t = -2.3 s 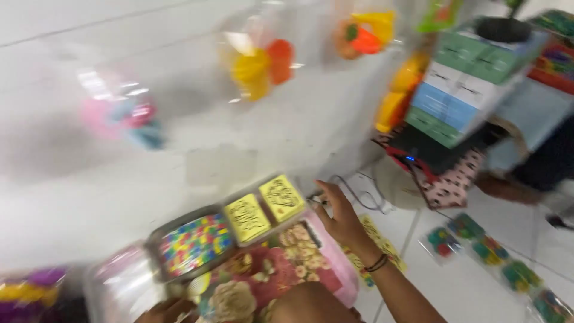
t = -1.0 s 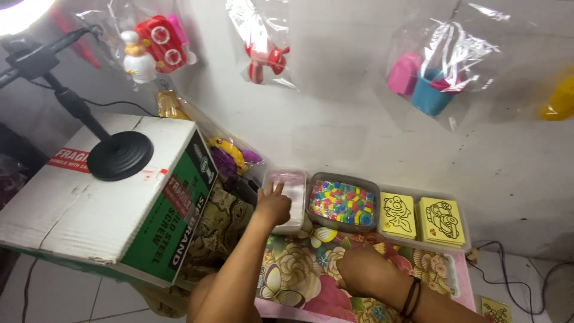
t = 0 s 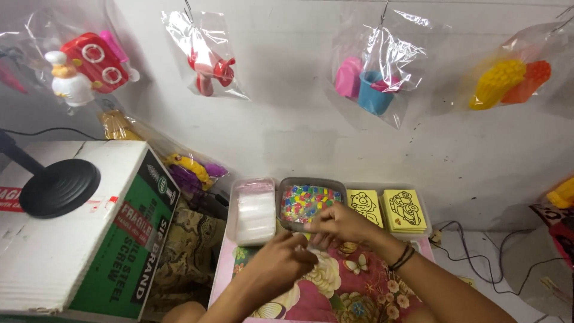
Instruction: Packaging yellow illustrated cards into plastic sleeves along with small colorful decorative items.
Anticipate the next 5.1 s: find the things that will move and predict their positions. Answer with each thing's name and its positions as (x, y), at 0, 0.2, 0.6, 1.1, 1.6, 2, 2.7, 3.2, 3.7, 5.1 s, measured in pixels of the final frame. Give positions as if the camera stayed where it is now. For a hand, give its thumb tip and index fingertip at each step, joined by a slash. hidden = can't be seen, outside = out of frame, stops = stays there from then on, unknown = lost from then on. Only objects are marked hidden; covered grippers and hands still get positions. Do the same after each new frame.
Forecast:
clear plastic sleeve: (309, 240) (314, 239) (304, 215) (314, 232) (306, 222) (307, 227) (312, 227) (307, 218) stops
yellow fish picture card: (365, 207) (365, 207) (365, 207) (365, 207) (365, 207) (365, 207) (365, 207) (365, 207) (365, 207) (334, 183)
left hand: (305, 264)/(309, 269) (307, 282)/(314, 275) (291, 223)/(280, 200) (297, 218)/(301, 217) (301, 226)/(295, 227) (297, 222)/(296, 228) (302, 238)/(299, 240) (280, 225)/(278, 221) (280, 227)/(274, 222) (284, 227)/(283, 221)
right hand: (311, 220)/(313, 234) (321, 212)/(318, 213) (326, 207)/(323, 206) (323, 208)/(318, 206) (324, 217)/(320, 188) (319, 229)/(324, 225) (318, 221)/(325, 239) (333, 205)/(333, 209) (363, 230)/(352, 198) (360, 188)/(352, 186)

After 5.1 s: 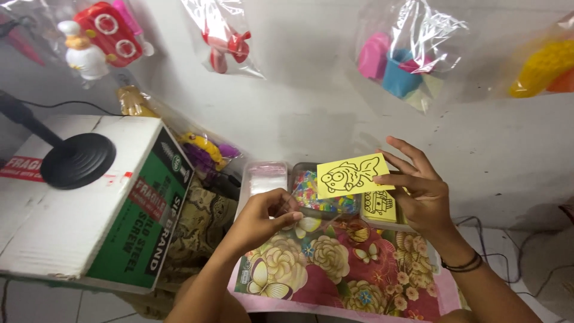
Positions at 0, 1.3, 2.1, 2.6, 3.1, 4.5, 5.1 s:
clear plastic sleeve: (321, 210) (325, 213) (332, 213) (325, 212) (323, 222) (317, 213) (298, 198)
yellow fish picture card: (353, 176) (350, 197) (331, 212) (317, 217) (314, 227) (308, 216) (289, 200)
left hand: (297, 219)/(296, 212) (298, 224)/(301, 220) (304, 225)/(304, 222) (304, 221)/(304, 217) (308, 225)/(309, 223) (292, 218)/(298, 196) (272, 205)/(275, 189)
right hand: (382, 183)/(374, 180) (379, 192)/(378, 204) (371, 197)/(357, 189) (354, 204)/(345, 195) (346, 216)/(342, 214) (343, 206)/(333, 201) (340, 207)/(336, 206)

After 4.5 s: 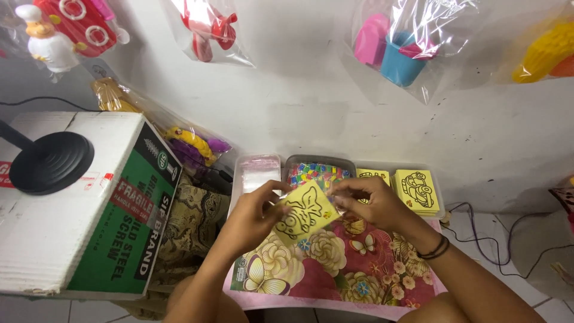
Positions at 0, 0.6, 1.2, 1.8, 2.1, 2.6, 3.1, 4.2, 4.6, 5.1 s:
clear plastic sleeve: (313, 207) (293, 193) (292, 191) (295, 192) (295, 194) (292, 197) (294, 196) (304, 205) (303, 199) (299, 197)
yellow fish picture card: (304, 213) (284, 198) (283, 196) (286, 199) (286, 200) (284, 202) (286, 202) (295, 210) (294, 205) (288, 203)
left hand: (287, 213)/(292, 190) (266, 200)/(269, 184) (268, 197)/(270, 183) (271, 200)/(273, 185) (272, 201)/(275, 186) (272, 202)/(275, 186) (272, 203)/(276, 185) (280, 207)/(286, 192) (279, 203)/(283, 189) (275, 200)/(278, 186)
right hand: (339, 199)/(329, 194) (335, 199)/(331, 198) (325, 202)/(329, 203) (358, 229)/(359, 233) (355, 235)/(352, 234) (356, 234)/(355, 236) (349, 195)/(343, 192) (332, 203)/(327, 202) (348, 185)/(324, 197) (344, 185)/(336, 188)

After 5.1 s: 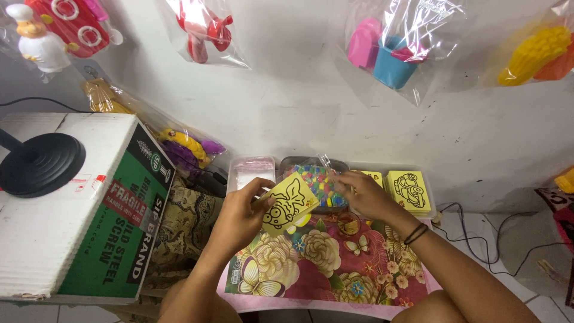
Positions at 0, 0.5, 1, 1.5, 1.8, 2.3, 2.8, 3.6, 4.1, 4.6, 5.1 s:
clear plastic sleeve: (297, 197) (298, 200) (296, 202) (302, 203) (306, 210) (307, 216) (306, 217) (315, 231) (321, 228) stops
yellow fish picture card: (286, 204) (287, 206) (285, 208) (290, 209) (296, 217) (298, 223) (297, 223) (303, 233) (312, 231) stops
strip of small colorful packets: hidden hidden (347, 184) (341, 185) (333, 193) (327, 202) (328, 204) (320, 217) (315, 222) (316, 227) (309, 226)
left hand: (273, 201)/(275, 187) (273, 202)/(278, 187) (270, 206)/(276, 190) (276, 210)/(280, 194) (280, 213)/(284, 198) (284, 216)/(289, 203) (283, 214)/(288, 202) (292, 222)/(303, 210) (301, 226)/(305, 204) (301, 230)/(307, 205) (300, 231)/(307, 206)
right hand: (341, 185)/(333, 188) (332, 206)/(336, 207) (337, 192)/(335, 185) (341, 188)/(345, 157) (336, 192)/(338, 169) (333, 202)/(334, 189) (332, 197)/(337, 184) (326, 225)/(315, 208) (321, 219)/(323, 218) (327, 226)/(318, 216) (320, 223)/(316, 215)

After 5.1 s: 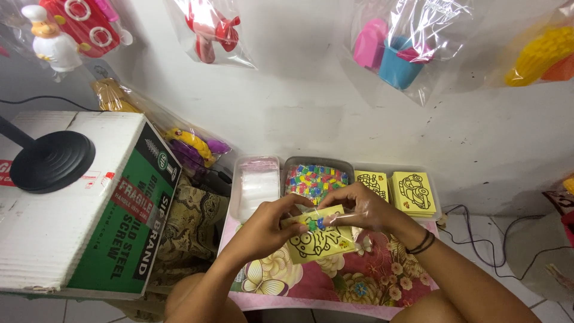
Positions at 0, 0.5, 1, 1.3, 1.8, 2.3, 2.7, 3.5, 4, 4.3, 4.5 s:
clear plastic sleeve: (326, 231) (327, 230) (317, 201) (312, 197) (312, 200) (312, 201) (308, 195) (305, 192) (303, 188) (300, 188) (299, 191)
yellow fish picture card: (318, 234) (317, 233) (314, 208) (310, 207) (310, 209) (310, 210) (306, 205) (306, 201) (303, 198) (301, 198) (299, 201)
strip of small colorful packets: (313, 225) (313, 228) (301, 214) (300, 213) (301, 215) (301, 217) (299, 213) (301, 211) (300, 208) stops
left hand: (304, 230)/(311, 206) (306, 235)/(312, 209) (297, 221)/(297, 208) (298, 219)/(292, 207) (297, 220)/(289, 209) (299, 222)/(292, 210) (297, 218)/(292, 202) (299, 213)/(294, 196) (298, 211)/(291, 196) (298, 211)/(287, 196) (304, 214)/(288, 196)
right hand: (324, 222)/(321, 214) (326, 226)/(319, 218) (362, 160)/(337, 160) (342, 185)/(331, 178) (338, 191)/(335, 186) (335, 190)/(332, 178) (344, 176)/(335, 162) (335, 206)/(327, 201) (335, 208)/(324, 200) (330, 215)/(320, 204) (325, 219)/(317, 209)

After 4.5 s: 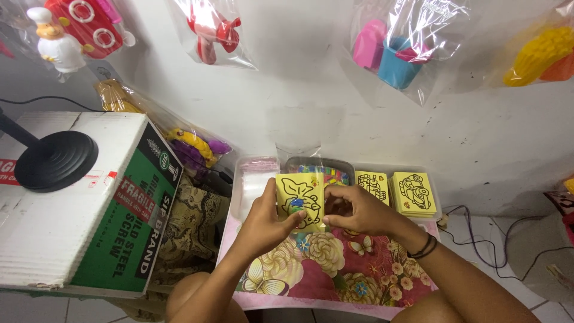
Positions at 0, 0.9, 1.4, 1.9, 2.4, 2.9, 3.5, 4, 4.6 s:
clear plastic sleeve: (300, 191) (300, 190) (300, 190) (308, 198) (309, 194) (311, 198) (311, 196) (325, 221) (320, 216)
yellow fish picture card: (300, 201) (300, 200) (300, 200) (307, 205) (310, 204) (312, 210) (311, 196) (328, 221) (323, 214)
strip of small colorful packets: (297, 206) (296, 206) (295, 206) (299, 216) (299, 213) (302, 220) (311, 228) (318, 235) (314, 229)
left hand: (306, 213)/(289, 195) (309, 213)/(287, 187) (313, 207)/(288, 191) (291, 187)/(296, 180) (290, 193)/(273, 163) (282, 192)/(286, 177) (295, 204)/(295, 199) (302, 211)/(300, 192) (290, 202)/(295, 195)
right hand: (326, 219)/(318, 209) (323, 218)/(319, 213) (322, 219)/(319, 213) (327, 208)/(334, 217) (329, 196)/(323, 174) (333, 196)/(325, 177) (335, 191)/(329, 188) (334, 195)/(329, 190) (338, 204)/(329, 201)

